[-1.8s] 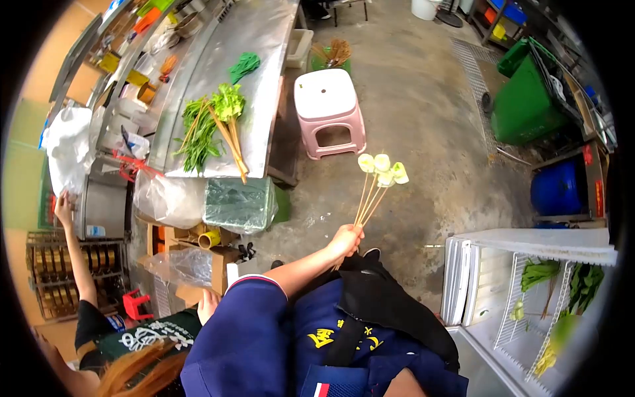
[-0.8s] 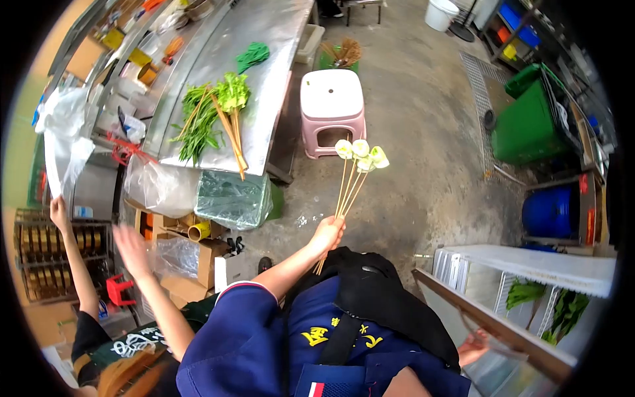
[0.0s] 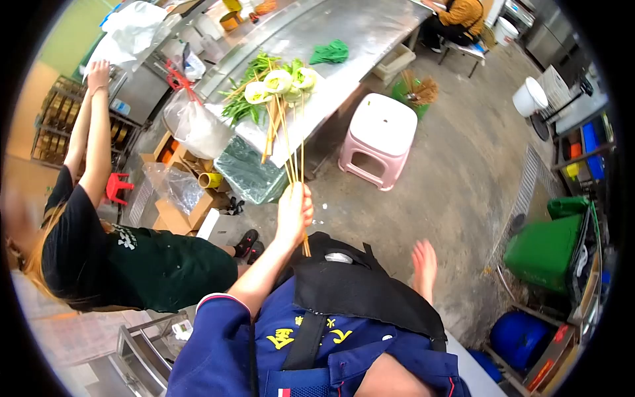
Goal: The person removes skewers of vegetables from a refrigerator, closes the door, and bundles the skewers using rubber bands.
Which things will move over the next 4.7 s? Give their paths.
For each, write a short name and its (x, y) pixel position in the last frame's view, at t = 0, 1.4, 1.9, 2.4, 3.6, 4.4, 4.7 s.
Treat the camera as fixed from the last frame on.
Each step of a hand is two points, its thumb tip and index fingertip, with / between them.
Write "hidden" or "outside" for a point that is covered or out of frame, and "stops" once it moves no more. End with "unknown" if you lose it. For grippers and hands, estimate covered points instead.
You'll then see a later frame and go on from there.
baby cabbage skewers: (283, 109) (159, 110) (171, 58) (159, 89) (135, 148) (135, 343) (136, 368)
lettuce skewers: (296, 81) (296, 81) (296, 81) (296, 81) (207, 65) (120, 300) (108, 299)
water spinach skewers: (246, 107) (246, 107) (246, 107) (246, 107) (184, 91) (147, 319) (133, 339)
dark leafy green skewers: (258, 69) (246, 34) (190, 64) (174, 95) (160, 128) (147, 347) (136, 355)
left hand: (299, 184)/(308, 196) (197, 114)/(204, 120) (215, 67)/(211, 69) (192, 104)/(194, 104) (188, 142)/(196, 141) (160, 310)/(158, 311) (146, 337)/(143, 336)
right hand: (425, 265)/(424, 258) (241, 52)/(239, 57) (225, 76)/(225, 80) (269, 113)/(283, 119) (202, 107)/(204, 98) (145, 314)/(146, 313) (126, 324)/(131, 328)

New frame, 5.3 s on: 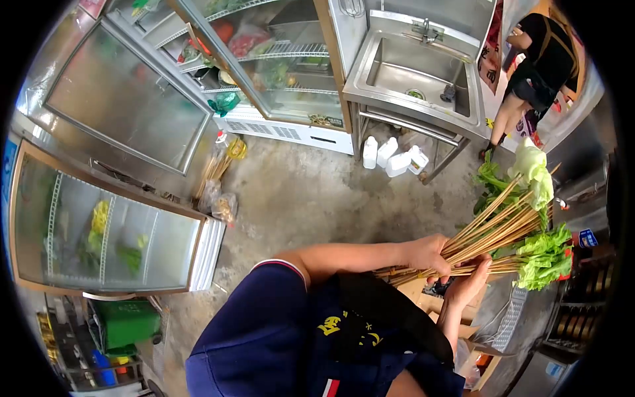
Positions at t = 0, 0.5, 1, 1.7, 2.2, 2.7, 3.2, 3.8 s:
baby cabbage skewers: (506, 198) (501, 163) (315, 170) (170, 309) (154, 286) (177, 275) (250, 289) (279, 246)
lettuce skewers: (536, 260) (513, 221) (365, 192) (177, 281) (153, 270) (168, 266) (222, 274) (248, 259)
water spinach skewers: (491, 226) (491, 189) (319, 197) (181, 292) (160, 256) (177, 241) (231, 251) (253, 220)
dark leafy green skewers: (491, 184) (486, 154) (297, 179) hidden hidden hidden hidden hidden
silver-framed glass refrigerator door: (124, 97) (124, 97) (124, 97) (124, 97) (129, 137) (134, 138) (172, 115) hidden
left hand: (451, 273)/(460, 263) (447, 217)/(450, 215) (310, 254)/(314, 249) (190, 301)/(193, 299) (162, 253)/(164, 249) (181, 235)/(183, 231) (243, 244)/(245, 243) (267, 215)/(267, 210)
right hand: (492, 259)/(479, 250) (493, 274)/(487, 272) (443, 204)/(439, 210) (163, 174)/(163, 174) (117, 172)/(114, 172) (129, 166)/(129, 164) (181, 134)/(181, 135) (196, 137)/(198, 137)

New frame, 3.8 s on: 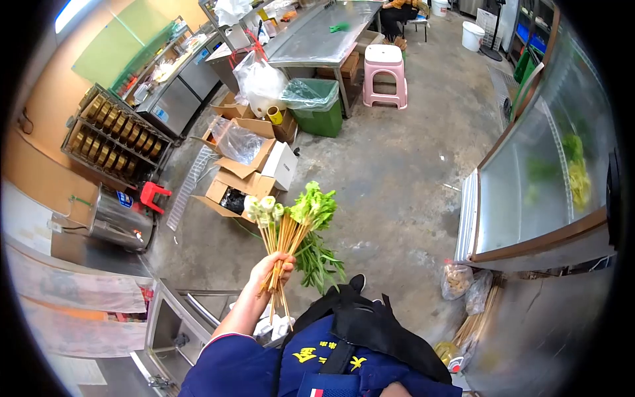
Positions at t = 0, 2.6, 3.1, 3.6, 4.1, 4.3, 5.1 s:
baby cabbage skewers: (266, 223) hidden (107, 253) (95, 237) (89, 206) (92, 202) (97, 195)
lettuce skewers: (311, 212) hidden (113, 240) (98, 224) (93, 197) (97, 194) (102, 188)
water spinach skewers: (308, 253) hidden (119, 245) (103, 233) (93, 210) (96, 207) (100, 201)

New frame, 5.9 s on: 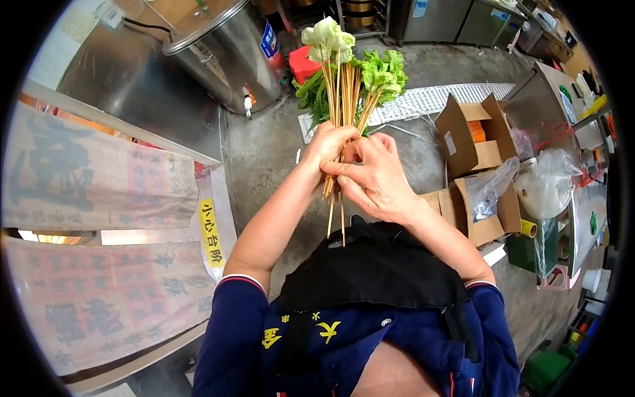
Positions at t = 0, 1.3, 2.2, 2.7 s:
baby cabbage skewers: (330, 62) (351, 82) (362, 82) (346, 93)
lettuce skewers: (381, 78) (400, 95) (407, 103) (396, 107)
water spinach skewers: (325, 97) (365, 110) (364, 112) (361, 129)
left hand: (356, 132)/(358, 133) (379, 138)/(382, 142) (377, 139)/(381, 146) (355, 145)/(358, 152)
right hand: (349, 178)/(334, 166) (372, 182)/(361, 175) (366, 179)/(357, 175) (385, 167)/(381, 158)

